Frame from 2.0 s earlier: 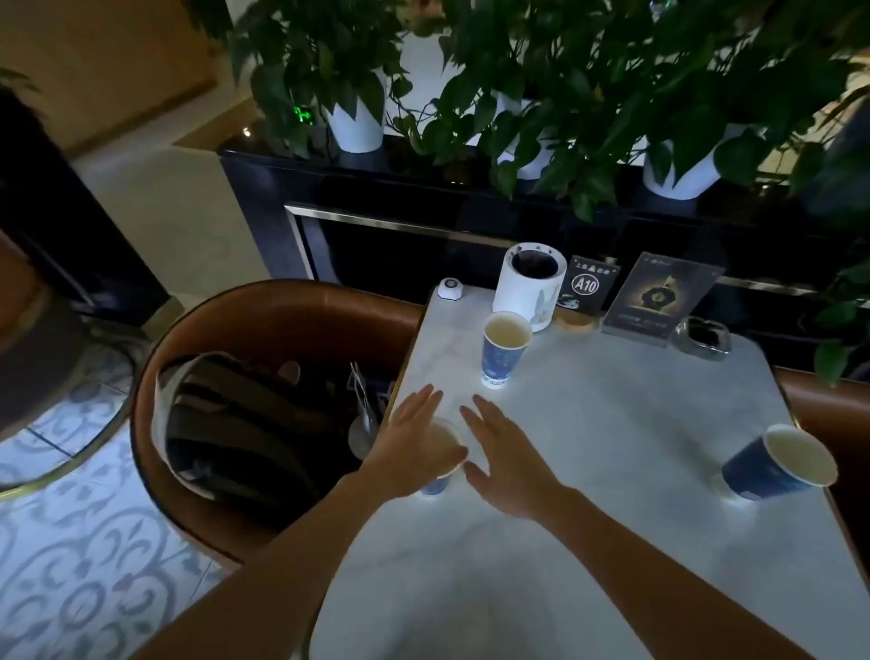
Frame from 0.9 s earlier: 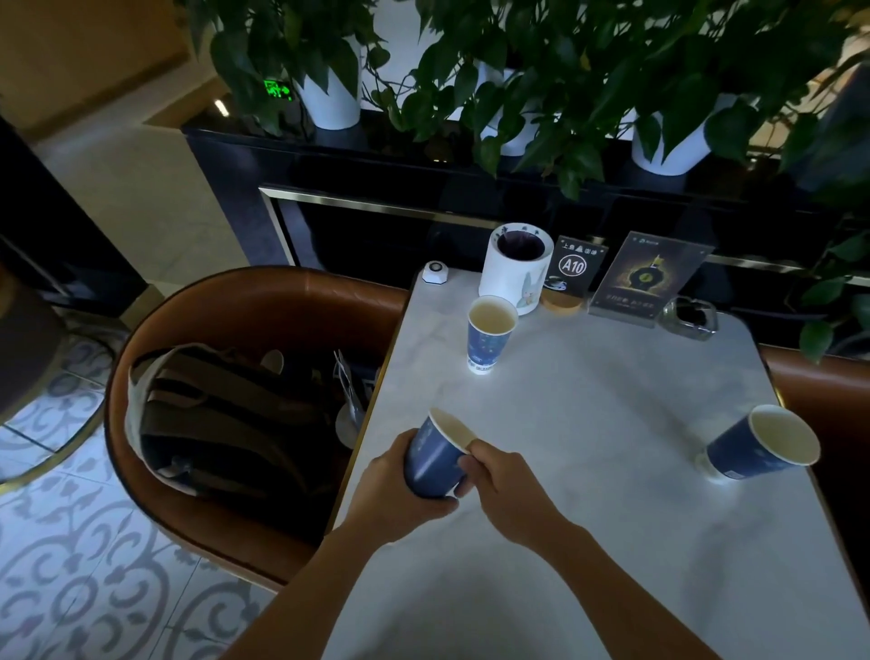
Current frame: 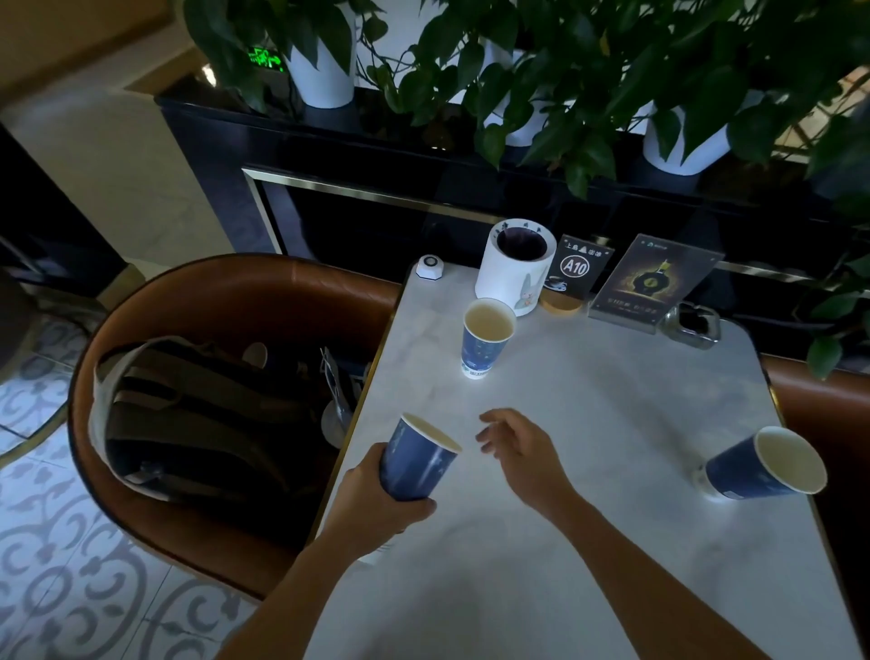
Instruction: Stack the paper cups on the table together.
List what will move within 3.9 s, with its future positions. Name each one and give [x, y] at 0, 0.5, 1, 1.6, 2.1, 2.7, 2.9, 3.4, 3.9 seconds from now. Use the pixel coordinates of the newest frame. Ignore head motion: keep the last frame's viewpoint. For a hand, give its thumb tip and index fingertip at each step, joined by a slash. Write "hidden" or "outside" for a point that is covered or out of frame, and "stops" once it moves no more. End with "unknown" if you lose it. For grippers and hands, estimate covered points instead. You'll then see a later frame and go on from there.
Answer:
blue paper cup: [415, 460] [399, 448] [387, 467] [399, 499] [427, 510] [462, 525] [471, 527] [500, 534] [608, 547]
blue paper cup: [485, 337] [480, 336] [477, 344] [482, 429] [492, 475] [497, 500] [500, 496] [530, 491] [636, 500]
left hand: [436, 503]/[406, 464] [424, 488]/[392, 447] [410, 489]/[372, 452] [416, 538]/[380, 468] [440, 550]/[410, 466] [473, 563]/[445, 473] [484, 569]/[455, 476] [519, 583]/[490, 487] [624, 597]/[600, 509]
right hand: [496, 426]/[481, 423] [498, 351]/[486, 334] [496, 349]/[495, 349] [535, 408]/[531, 412] [531, 449]/[529, 458] [513, 483]/[498, 506] [513, 491]/[502, 520] [541, 502]/[525, 535] [649, 514]/[633, 536]

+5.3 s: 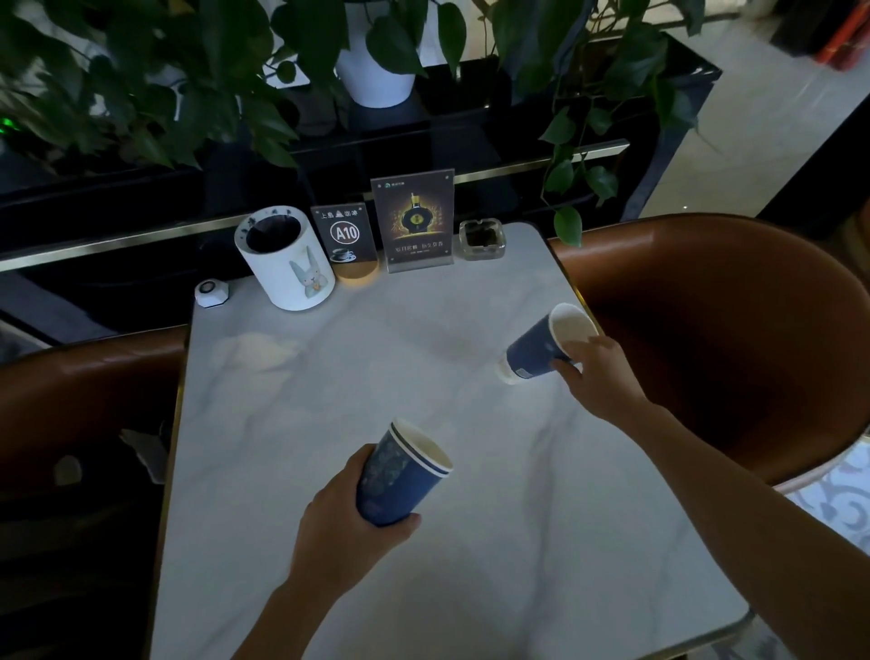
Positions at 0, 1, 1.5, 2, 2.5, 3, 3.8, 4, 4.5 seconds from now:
blue paper cup: [398, 478] [396, 491] [396, 493] [404, 503] [420, 514] [437, 516] [431, 529] [435, 546] [462, 581]
blue paper cup: [421, 446] [420, 459] [420, 463] [434, 475] [452, 490] [472, 499] hidden hidden hidden
blue paper cup: [546, 344] [509, 401] [494, 423] [473, 450] [475, 473] [487, 487] [470, 481] [471, 497] [500, 533]
left hand: [422, 526]/[393, 462] [422, 541]/[394, 474] [422, 543]/[387, 471] [423, 553]/[387, 471] [435, 560]/[404, 473] [448, 562]/[418, 474] [456, 575]/[417, 483] [466, 582]/[427, 494] [498, 634]/[455, 520]
right hand: [553, 362]/[560, 347] [549, 414]/[537, 388] [553, 384]/[536, 398] [505, 450]/[488, 420] [474, 436]/[479, 470] [470, 429]/[461, 469] [449, 476]/[460, 463] [444, 504]/[446, 467] [469, 555]/[474, 494]

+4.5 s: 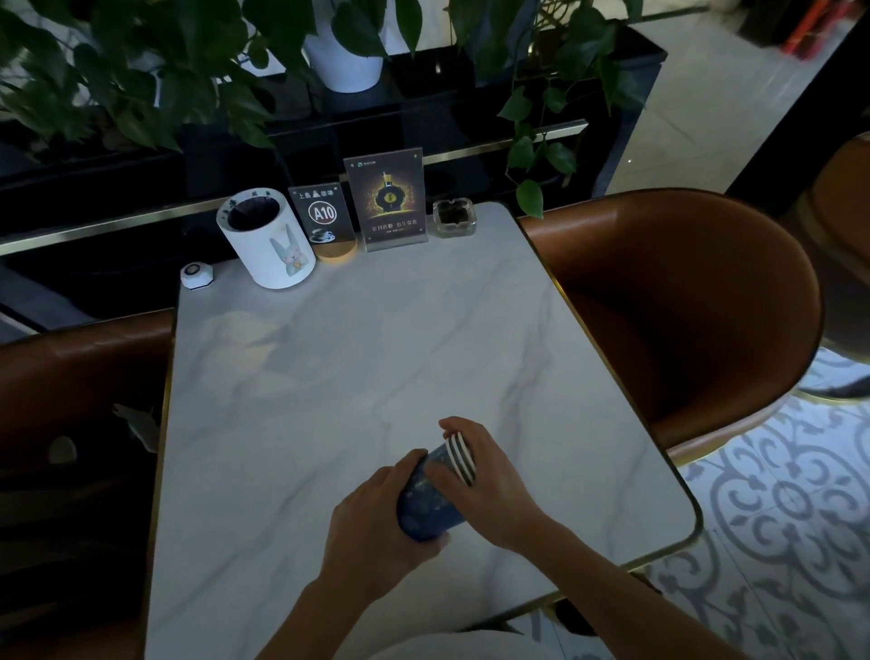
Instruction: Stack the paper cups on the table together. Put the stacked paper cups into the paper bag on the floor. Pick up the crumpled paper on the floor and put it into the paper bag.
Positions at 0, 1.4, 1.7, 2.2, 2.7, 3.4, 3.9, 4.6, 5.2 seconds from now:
blue paper cup: [430, 499] outside outside [648, 653] [624, 610] [616, 609] [610, 598] hidden hidden
blue paper cup: [462, 457] outside outside [698, 645] [663, 603] [649, 610] [610, 596] hidden hidden
left hand: [459, 536]/[422, 448] outside outside outside/[610, 656] [600, 624]/[600, 615] [597, 616]/[603, 613] [581, 636]/[581, 633] [526, 654]/outside [415, 626]/[414, 632]
right hand: [431, 466]/[437, 422] outside outside outside [672, 618]/[663, 616] [656, 611]/[650, 612] [646, 613]/[637, 610] [598, 634]/[601, 638] [467, 603]/[471, 609]

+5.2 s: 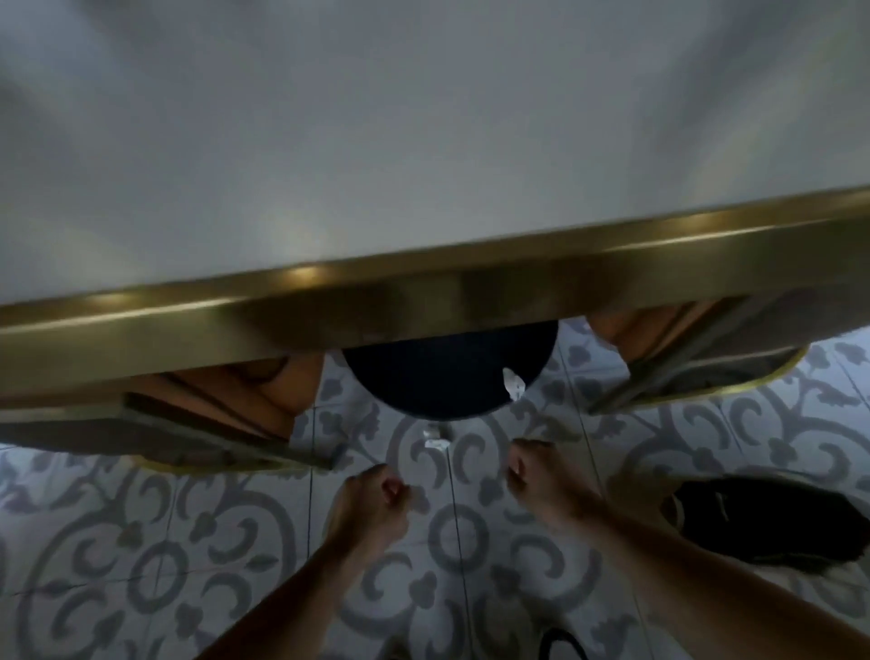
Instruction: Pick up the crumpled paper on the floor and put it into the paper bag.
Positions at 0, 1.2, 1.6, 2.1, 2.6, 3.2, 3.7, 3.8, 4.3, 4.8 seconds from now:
crumpled white paper: [390, 525] [390, 525] [397, 527] [382, 499] [380, 490] [397, 476] [408, 477] [410, 480] [402, 474] hidden
crumpled white paper: [436, 440] [436, 440] [436, 440] [437, 445] [430, 437] [408, 445] [406, 453] [406, 455] hidden hidden
left hand: [411, 486]/[406, 492] [391, 527]/[385, 508] [393, 530]/[397, 510] [383, 478]/[388, 479] [385, 483]/[392, 478] [390, 449]/[411, 462] [402, 444]/[422, 455] [407, 447]/[420, 458] [406, 440]/[410, 461] [412, 429]/[407, 450]
right hand: [504, 470]/[511, 477] [446, 447]/[452, 448] [449, 444]/[450, 441] [441, 456]/[423, 442] [443, 457]/[423, 438] [444, 472]/[412, 452] [442, 484]/[406, 472] [442, 485]/[406, 475] [474, 461]/[435, 452] [512, 437]/[483, 412]

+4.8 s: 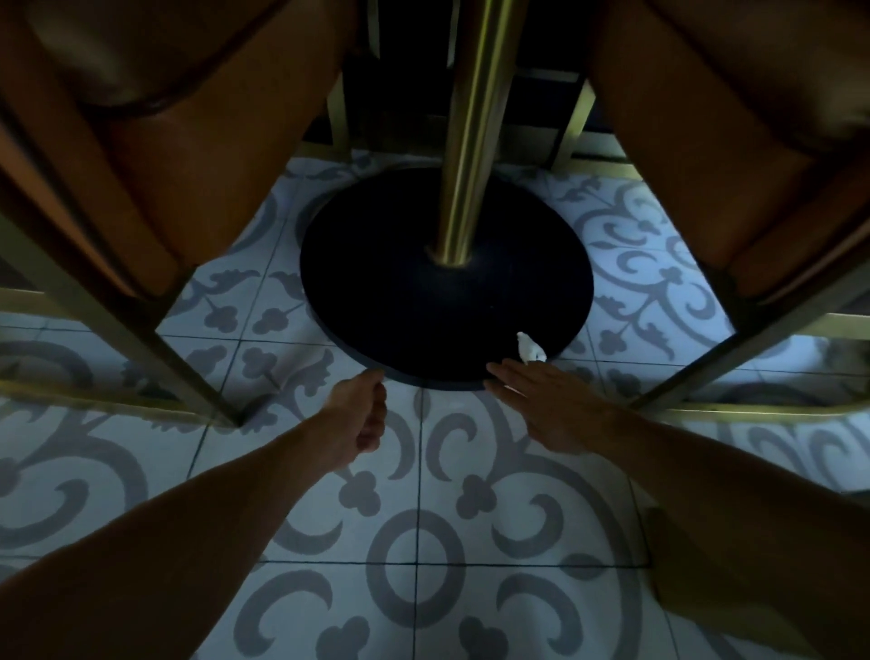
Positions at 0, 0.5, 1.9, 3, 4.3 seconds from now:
crumpled white paper: hidden hidden [486, 388] outside outside
crumpled white paper: [530, 348] [530, 348] [594, 371] outside outside
left hand: [378, 374]/[365, 395] [367, 373]/[364, 394] [487, 364]/[502, 361] outside outside
right hand: [523, 418]/[487, 373] [538, 406]/[522, 345] [600, 363]/[591, 367] outside outside

